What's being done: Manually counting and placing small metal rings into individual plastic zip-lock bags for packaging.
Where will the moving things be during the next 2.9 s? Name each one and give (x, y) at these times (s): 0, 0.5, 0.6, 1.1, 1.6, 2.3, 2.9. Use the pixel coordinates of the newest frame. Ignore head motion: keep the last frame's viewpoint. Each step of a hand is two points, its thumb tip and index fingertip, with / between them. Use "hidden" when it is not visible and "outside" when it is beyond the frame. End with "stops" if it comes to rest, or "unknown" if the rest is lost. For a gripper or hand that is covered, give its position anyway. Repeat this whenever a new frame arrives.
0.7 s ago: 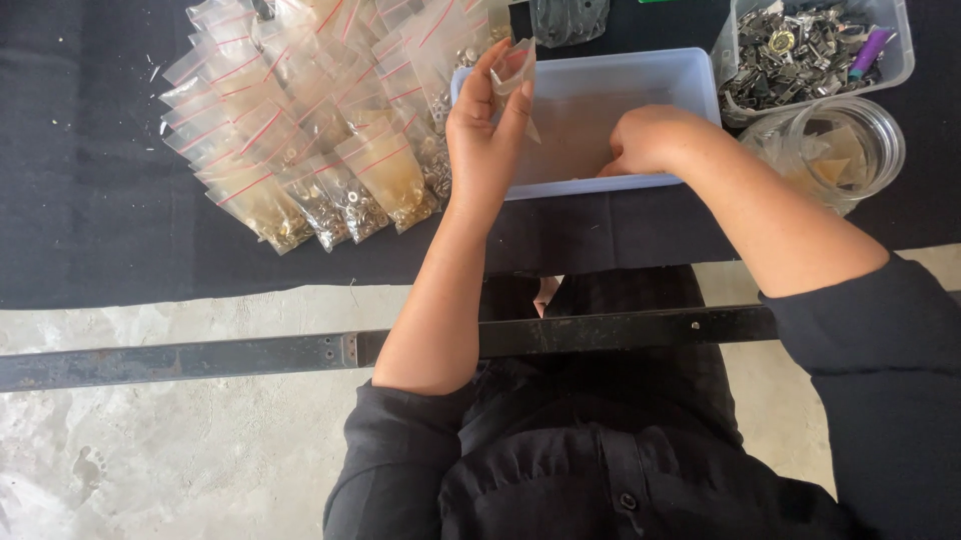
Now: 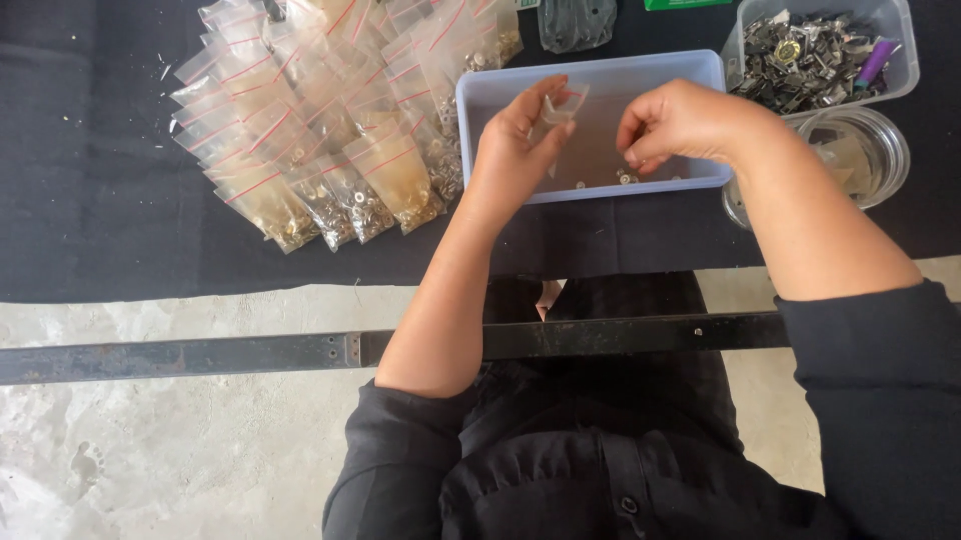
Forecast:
small clear zip-lock bag: (557, 117) (568, 130) (566, 131) (565, 128) (489, 73) (459, 81) (454, 85)
left hand: (567, 126)/(563, 81) (579, 146)/(583, 102) (578, 146)/(586, 106) (577, 141)/(578, 97) (500, 82)/(468, 32) (468, 92)/(429, 45) (463, 94)/(425, 50)
right hand: (629, 161)/(621, 152) (601, 115)/(587, 116) (600, 114)/(581, 119) (587, 106)/(575, 110) (568, 133)/(556, 135) (548, 181)/(544, 194) (499, 189)/(498, 197)

